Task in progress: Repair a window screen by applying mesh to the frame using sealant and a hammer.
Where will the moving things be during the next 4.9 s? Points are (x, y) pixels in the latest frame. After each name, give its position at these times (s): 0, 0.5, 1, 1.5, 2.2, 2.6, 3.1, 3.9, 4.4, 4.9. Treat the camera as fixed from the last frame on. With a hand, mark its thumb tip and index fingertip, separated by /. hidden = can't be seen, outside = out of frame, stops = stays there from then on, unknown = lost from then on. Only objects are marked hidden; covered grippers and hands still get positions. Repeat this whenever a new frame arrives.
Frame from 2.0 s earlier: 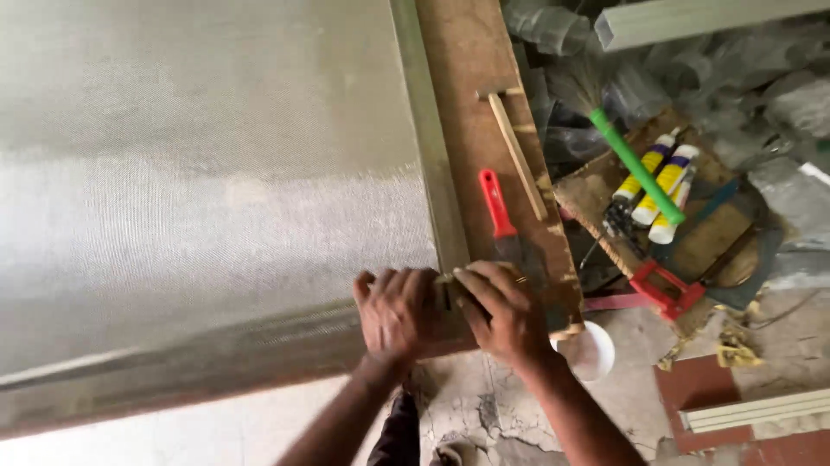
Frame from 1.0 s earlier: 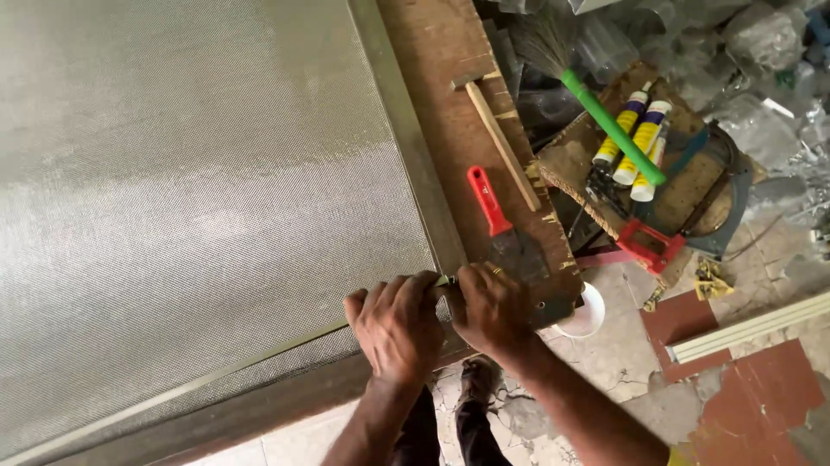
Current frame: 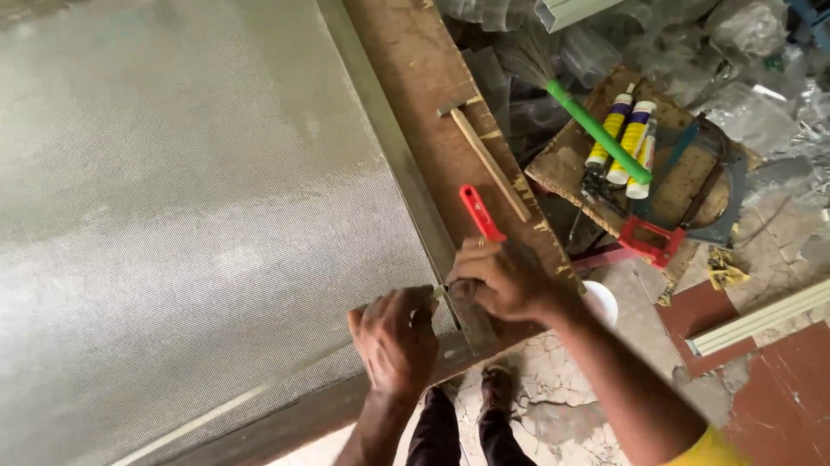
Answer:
long thin metal retaining strip: (279, 379) (274, 380) (261, 387) (248, 408) (253, 428) outside (286, 424) (271, 416) (214, 382) (221, 367)
left hand: (423, 288)/(425, 294) (424, 287)/(426, 290) (425, 286)/(427, 289) (431, 301)/(435, 300) (437, 354)/(423, 329) (471, 376)/(417, 369) (479, 339)/(436, 351) (439, 342)/(403, 333) (302, 334)/(292, 325) (277, 319)/(269, 329)
right hand: (451, 287)/(453, 288) (453, 275)/(457, 280) (453, 266)/(461, 274) (459, 289)/(468, 277) (439, 273)/(451, 204) (408, 337)/(392, 339) (435, 324)/(418, 328) (426, 298)/(417, 303) (401, 278)/(402, 267) (396, 265)/(396, 256)

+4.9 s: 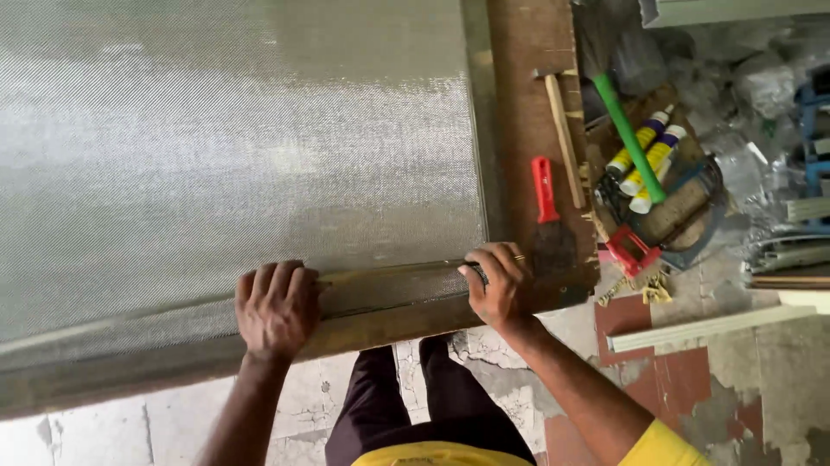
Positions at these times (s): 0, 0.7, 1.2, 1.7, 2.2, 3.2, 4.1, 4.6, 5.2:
long thin metal retaining strip: (231, 295) (223, 301) (230, 291) (234, 286) (382, 267) (382, 267) (398, 291) (449, 296) (397, 294)
left hand: (323, 272)/(307, 278) (315, 283)/(311, 271) (307, 270)/(296, 277) (317, 271)/(310, 266) (498, 211)/(543, 198) (506, 223)/(542, 218) (330, 307)/(322, 300) unknown
right hand: (464, 266)/(471, 258) (471, 263)/(478, 257) (486, 285)/(519, 242) (490, 282)/(519, 242) (499, 256)/(535, 226) (517, 262)/(548, 240) (477, 285)/(495, 271) (477, 292)/(496, 283) (509, 276)/(511, 270)

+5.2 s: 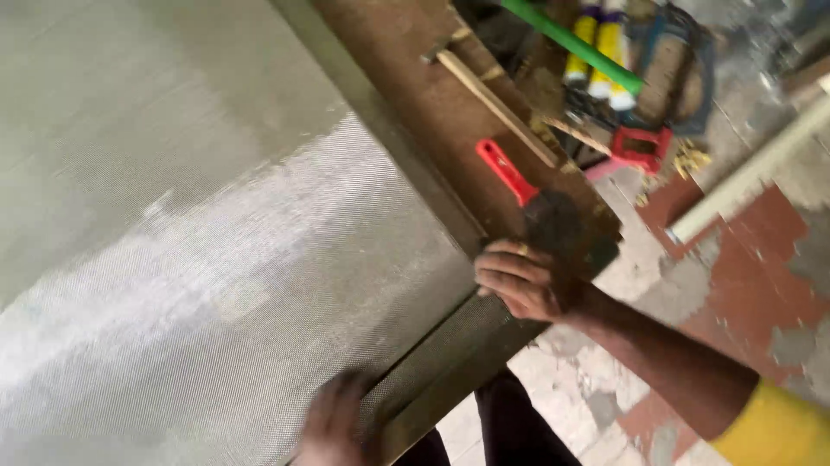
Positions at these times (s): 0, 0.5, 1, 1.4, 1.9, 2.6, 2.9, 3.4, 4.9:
long thin metal retaining strip: (389, 362) (301, 417) (282, 456) outside outside (299, 428) (312, 427) (327, 433) (318, 424)
left hand: (379, 409)/(362, 374) (441, 303)/(435, 287) (443, 313)/(437, 298) (340, 395)/(334, 383) (285, 430)/(281, 427) (272, 436)/(272, 435) (283, 433)/(286, 441) outside/(282, 460) outside/(271, 459)
right hand: (486, 284)/(482, 278) (470, 293)/(460, 276) (468, 297)/(460, 283) (463, 301)/(453, 281) (464, 308)/(438, 298) (458, 321)/(429, 314) (477, 303)/(442, 303) (469, 314)/(450, 317) (450, 339)/(435, 343)

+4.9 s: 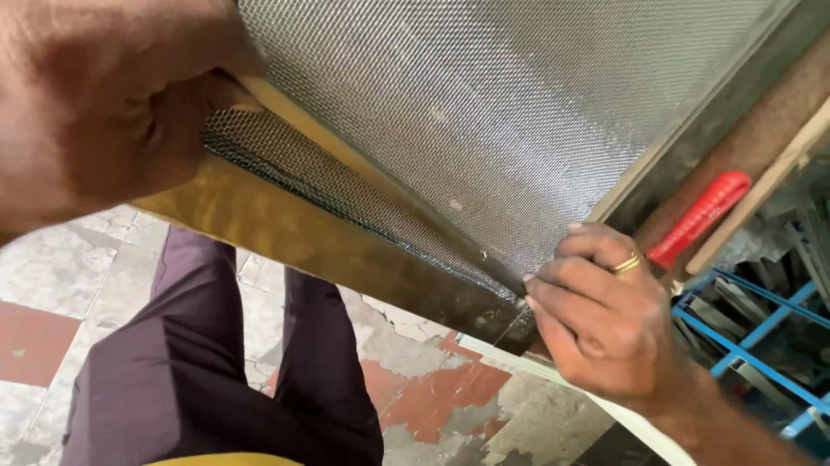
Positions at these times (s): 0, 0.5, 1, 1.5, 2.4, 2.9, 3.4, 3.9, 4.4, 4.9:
long thin metal retaining strip: (324, 140) (323, 140) (314, 94) (301, 104) (213, 59) (302, 120) (265, 68) outside outside outside
left hand: (218, 48)/(260, 74) (296, 128)/(283, 112) (306, 65)/(271, 30) (295, 82)/(259, 56) (351, 242)/(370, 174) (472, 295)/(497, 239) (456, 287)/(488, 243) (327, 164)/(325, 97) (236, 160)/(289, 90) (139, 11)/outside
right hand: (532, 304)/(529, 289) (550, 288)/(550, 276) (553, 302)/(554, 290) (560, 314)/(545, 289) (553, 315)/(550, 293) (555, 274)/(557, 278) (551, 277)/(550, 282) (370, 131)/(387, 138) (402, 178)/(399, 181) outside

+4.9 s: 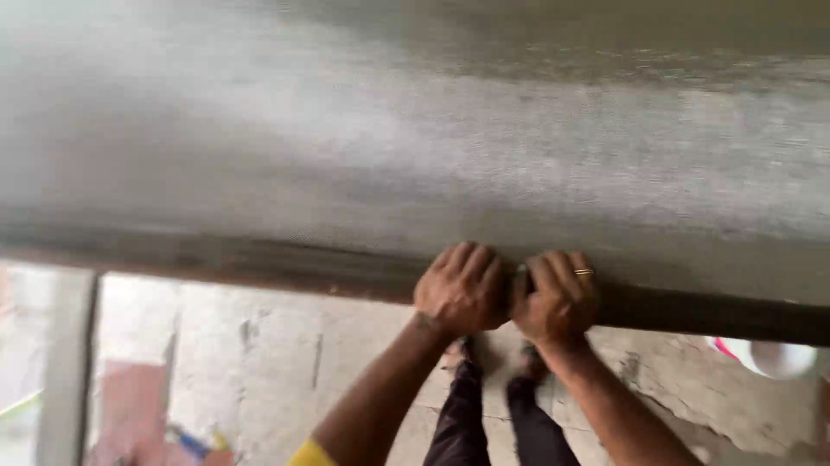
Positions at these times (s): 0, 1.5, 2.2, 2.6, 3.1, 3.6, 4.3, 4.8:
long thin metal retaining strip: (402, 259) (515, 270) (502, 265) (587, 300) (683, 349) (796, 407) (517, 299) (512, 301)
small wooden-handled hammer: hidden hidden hidden hidden outside outside (666, 400) (644, 392)
left hand: (510, 291)/(498, 267) (524, 315)/(501, 264) (516, 316)/(502, 264) (468, 325)/(462, 294) unknown
right hand: (525, 263)/(535, 269) (591, 270)/(591, 268) (539, 274)/(543, 262) (501, 311)/(506, 300) outside outside (664, 462)/(677, 424) (644, 457)/(664, 421)

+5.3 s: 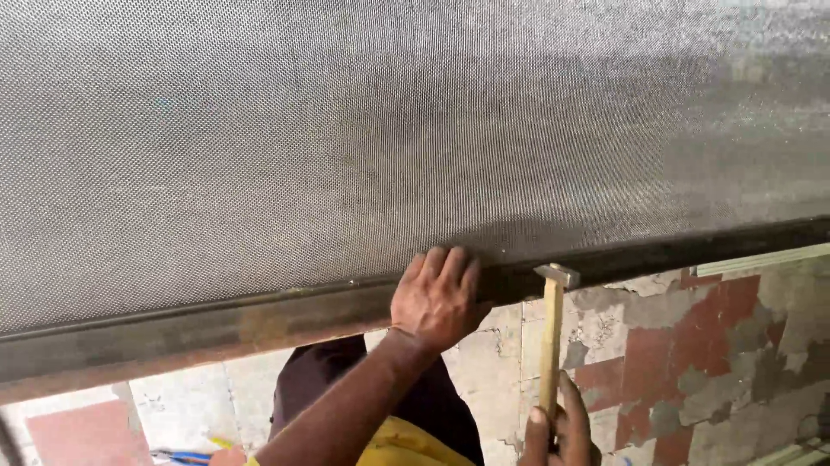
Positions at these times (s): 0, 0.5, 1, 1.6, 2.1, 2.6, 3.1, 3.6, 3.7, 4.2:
long thin metal retaining strip: (396, 278) (401, 277) (397, 274) (392, 282) (374, 282) (375, 286) (382, 286) (398, 286) (399, 289) (424, 283)
small wooden-handled hammer: (551, 352) (596, 311) (591, 292) (604, 306) (607, 272) (615, 298) (678, 282) (749, 249) (823, 238) (690, 302)
left hand: (489, 306)/(473, 261) (489, 304)/(476, 268) (477, 290)/(476, 268) (473, 298)/(470, 274) (493, 292)/(492, 263) (489, 298)/(491, 264) (479, 299)/(485, 266) (470, 300)/(477, 265) (468, 305)/(474, 267) (588, 288)/(590, 259)
right hand: (542, 407)/(569, 378) (644, 380)/(648, 337) (639, 351)/(642, 317) (670, 341)/(666, 309) (653, 315)/(648, 287) (675, 330)/(676, 301) (737, 319)/(731, 294) (800, 308)/(791, 279) outside (734, 361)/(734, 355)

